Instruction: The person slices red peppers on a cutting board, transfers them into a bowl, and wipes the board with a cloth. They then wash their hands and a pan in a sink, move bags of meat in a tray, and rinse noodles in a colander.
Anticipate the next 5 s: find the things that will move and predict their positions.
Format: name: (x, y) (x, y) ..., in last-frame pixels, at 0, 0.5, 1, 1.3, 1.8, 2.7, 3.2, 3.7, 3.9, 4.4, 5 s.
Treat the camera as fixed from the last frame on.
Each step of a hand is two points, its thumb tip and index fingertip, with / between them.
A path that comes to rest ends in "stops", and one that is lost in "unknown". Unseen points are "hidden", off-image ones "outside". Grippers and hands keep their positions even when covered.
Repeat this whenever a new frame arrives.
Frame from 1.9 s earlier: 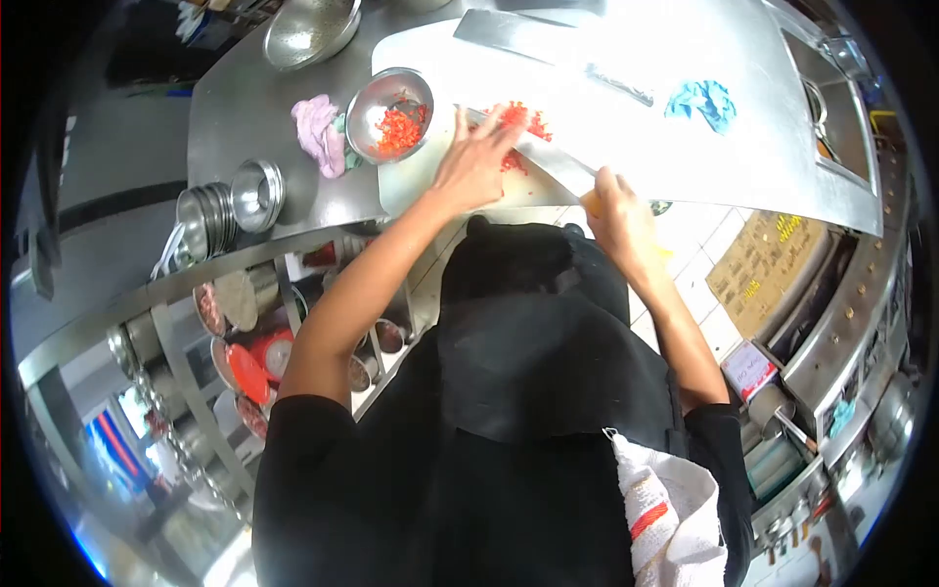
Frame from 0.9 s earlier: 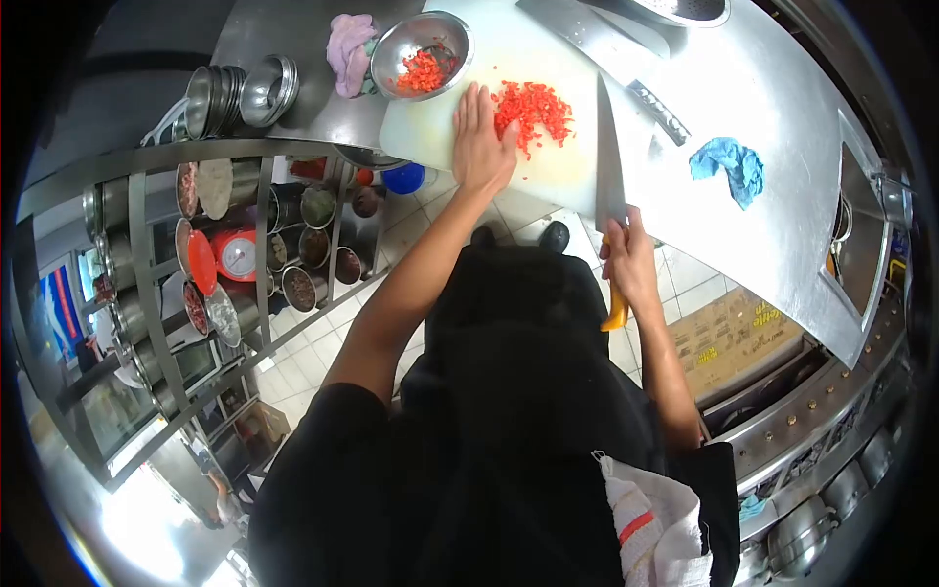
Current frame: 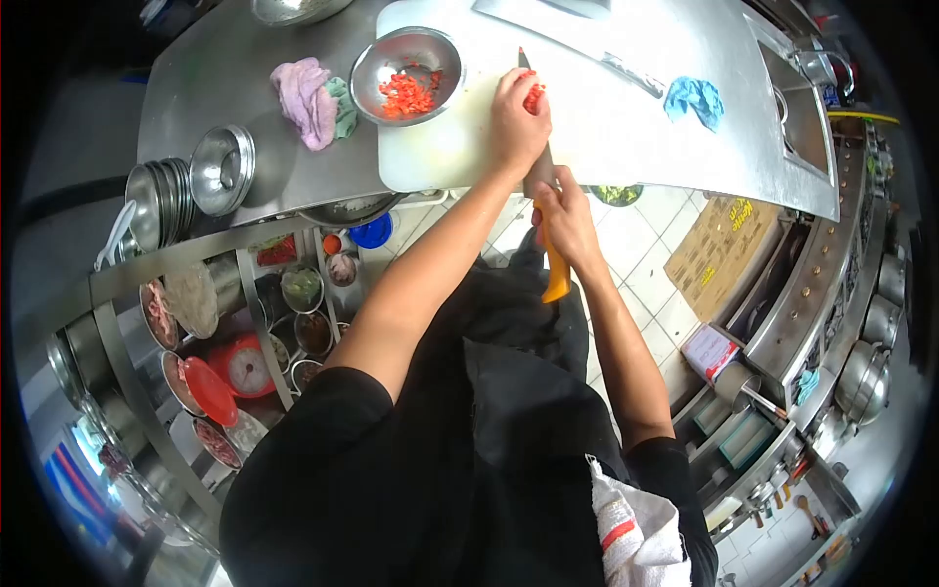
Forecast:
yellow-handled knife: (541, 179) (473, 187) (607, 195) (559, 184) (534, 198) (563, 161) (556, 203) (490, 236) (485, 201) (616, 96) (559, 51)
diced red peppers: (533, 97) (403, 60) (421, 83) (421, 83) (421, 83) (421, 83) (421, 83) (421, 83) (421, 83) (421, 83) (399, 89)
left hand: (542, 96)/(537, 79) (412, 37)/(412, 35) (410, 48)/(428, 32) (377, 140)/(376, 115) (497, 121)/(468, 94) (406, 108)/(443, 47) (403, 148)/(406, 134) (416, 221)/(436, 199) (403, 209)/(451, 170) (396, 80)/(423, 51) (459, 335)/(452, 320)
right hand: (542, 187)/(543, 178) (471, 193)/(483, 182) (613, 214)/(608, 202) (569, 199)/(567, 183) (549, 208)/(540, 201) (582, 160)/(568, 161) (564, 221)/(557, 210) (512, 251)/(503, 251) (499, 212)/(487, 211) (629, 129)/(631, 110) (452, 77)/(446, 70)

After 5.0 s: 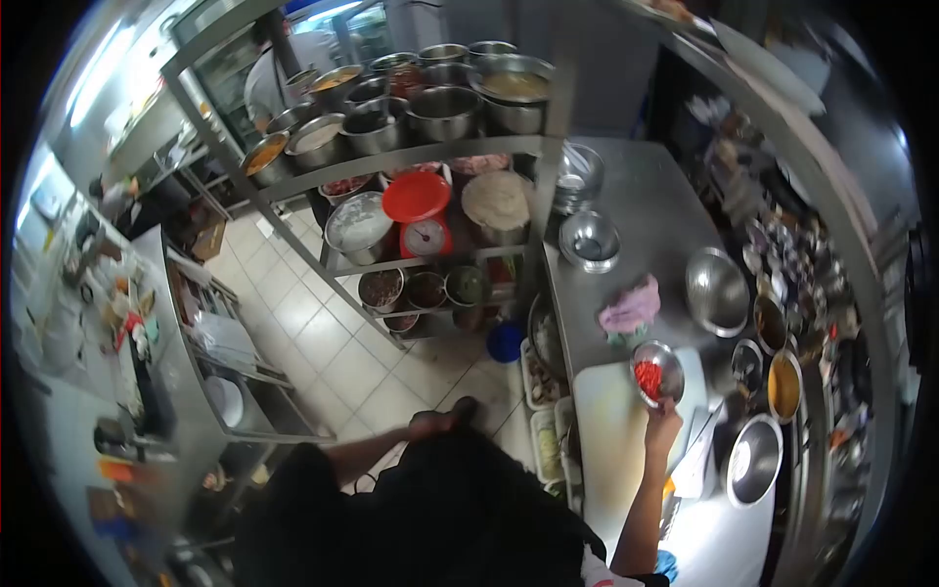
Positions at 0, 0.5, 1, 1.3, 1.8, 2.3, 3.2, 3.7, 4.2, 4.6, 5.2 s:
yellow-handled knife: (681, 467) (681, 467) (681, 467) (681, 467) (679, 470) (661, 393) (577, 498) (579, 476) (580, 373) (578, 478) (608, 445)
small steel bowl: (656, 373) (446, 30) (404, 41) hidden hidden hidden hidden hidden hidden hidden hidden
diced red peppers: (647, 377) (538, 197) (401, 44) hidden hidden hidden hidden hidden hidden hidden hidden
pink cloth: (632, 308) (632, 308) (632, 308) (632, 308) (637, 305) (661, 357) (621, 321) (623, 332) (635, 353) (653, 347) (653, 347)
left hand: (450, 429)/(457, 422) (398, 386)/(410, 395) (354, 426)/(356, 426) (349, 390)/(353, 391) (650, 321)/(668, 302) (660, 368)/(676, 364) (634, 304)/(647, 304) (633, 313)/(648, 315) (627, 369)/(653, 347) (660, 351)/(680, 341) (657, 349)/(678, 343)
right hand: (653, 407)/(658, 403) (448, 43)/(472, 44) (432, 41)/(440, 31) (440, 421)/(459, 421) (657, 493)/(677, 483) (652, 417)/(661, 404) (569, 504)/(560, 501) (575, 481)/(565, 477) (583, 372)/(576, 376) (577, 472)/(570, 468) (598, 450)/(596, 457)

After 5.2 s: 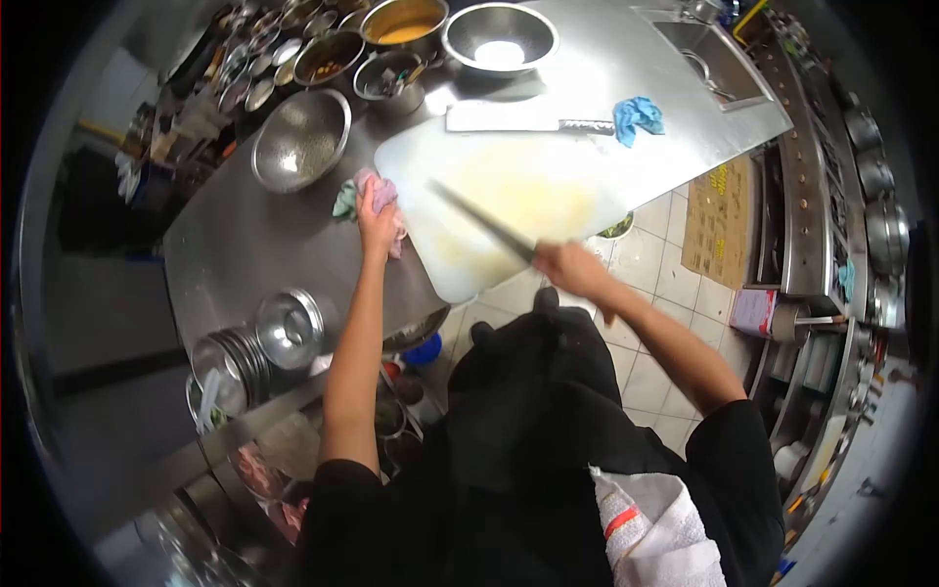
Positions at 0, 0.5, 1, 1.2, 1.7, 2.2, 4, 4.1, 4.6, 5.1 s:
yellow-handled knife: (525, 249) (492, 104) stops
pink cloth: (381, 205) (386, 241) (436, 265) (405, 282) (329, 274) (304, 274) (351, 214) stops
steel cleaver: (521, 117) (509, 113) (420, 193) (440, 244) (477, 239) (439, 251) (480, 114) stops
blue cloth: (637, 119) (637, 119) (637, 119) (637, 119) (637, 119) (637, 119) (703, 141) (751, 118) (597, 123) (597, 123)
left hand: (386, 205)/(371, 179) (380, 246)/(364, 223) (389, 259)/(402, 231) (367, 267)/(381, 244) (298, 290)/(305, 255) (276, 294)/(274, 265) (719, 176)/(701, 144) (715, 176)/(701, 147) (705, 145)/(701, 143) (741, 53)/(733, 49)
right hand: (535, 261)/(541, 258) (573, 128)/(547, 113) (477, 204)/(496, 221) (487, 269)/(503, 290) (528, 278)/(530, 285) (519, 263)/(480, 247) (734, 138)/(722, 131) (758, 119)/(750, 114) (720, 57)/(709, 49) (697, 13)/(691, 19)

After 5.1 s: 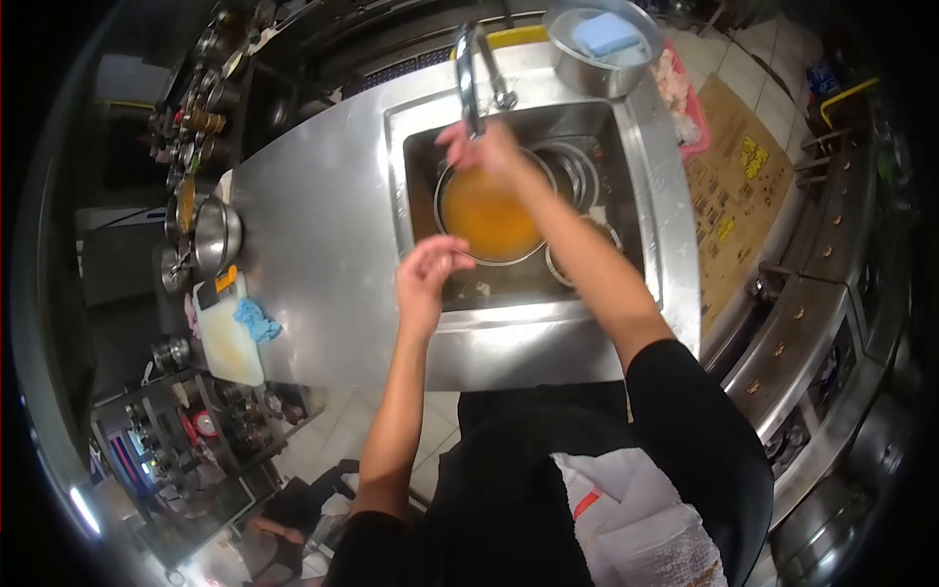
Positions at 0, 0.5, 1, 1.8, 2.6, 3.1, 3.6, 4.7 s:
orange frying pan: (494, 208) (494, 208) (494, 208) (494, 208) (497, 205) (566, 216) (581, 192) (587, 193)
left hand: (454, 264)/(454, 243) (490, 200)/(483, 190) (506, 186)/(513, 192) (517, 212)/(524, 209) (492, 290)/(494, 294) (491, 268)/(490, 265) (515, 251)/(517, 248) (516, 234)/(516, 230)
right hand: (459, 122)/(444, 140) (501, 193)/(484, 198) (515, 213)/(506, 200) (527, 195)/(519, 193) (576, 247)/(583, 243) (630, 268)/(632, 266) (639, 282)/(644, 258) (645, 287)/(651, 266)

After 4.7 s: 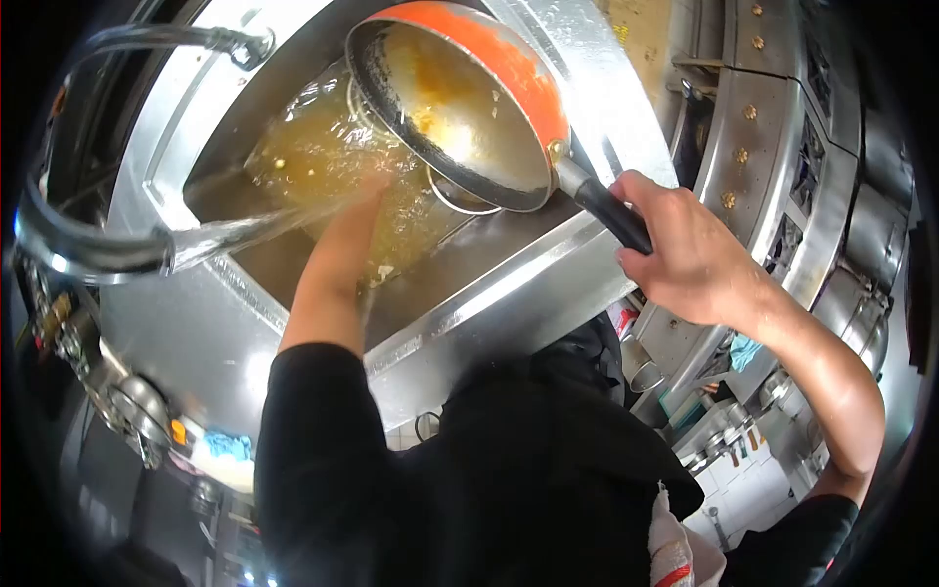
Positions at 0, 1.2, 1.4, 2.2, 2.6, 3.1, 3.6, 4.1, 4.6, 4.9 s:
orange frying pan: (458, 106) (326, 182) (326, 182) (326, 182) (326, 182) (326, 182) (326, 182) (326, 182) hidden hidden
chrome faucet: (59, 161) (59, 161) (59, 161) (213, 31) outside (174, 40) (160, 86) (160, 86) hidden hidden
left hand: (388, 166)/(385, 161) (266, 181)/(272, 167) (305, 160)/(320, 148) (265, 86)/(211, 65) (350, 178)/(346, 169) (365, 183)/(389, 180) (410, 297)/(389, 272) (439, 477)/(426, 473) (459, 549)/(460, 546) outside
right hand: (633, 246)/(628, 200) (327, 165)/(310, 180) (334, 156)/(310, 173) (356, 147)/(342, 141) (352, 159)/(339, 173) (233, 61)/(251, 35) (294, 33)/(290, 49) (351, 470)/(326, 449) (368, 556)/(366, 551) outside

